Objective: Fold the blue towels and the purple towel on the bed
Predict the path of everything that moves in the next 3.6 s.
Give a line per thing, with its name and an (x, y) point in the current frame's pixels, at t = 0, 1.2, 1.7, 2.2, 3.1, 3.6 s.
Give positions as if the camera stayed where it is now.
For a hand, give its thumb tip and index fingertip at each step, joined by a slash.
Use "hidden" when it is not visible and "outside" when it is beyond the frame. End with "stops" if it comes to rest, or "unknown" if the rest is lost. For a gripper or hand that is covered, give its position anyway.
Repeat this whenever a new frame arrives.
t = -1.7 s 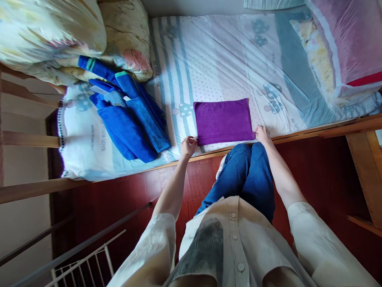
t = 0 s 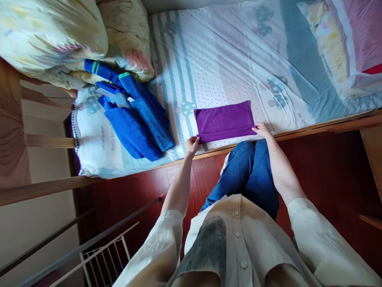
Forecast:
left hand: (199, 136)/(198, 139) (207, 144)/(207, 136) (202, 140)/(209, 132) (200, 141)/(203, 136) (196, 139)/(196, 141) (197, 139)/(197, 142)
right hand: (251, 129)/(252, 129) (250, 132)/(246, 131) (250, 132)/(243, 130) (252, 132)/(246, 128) (248, 127)/(248, 125) (248, 127)/(249, 125)

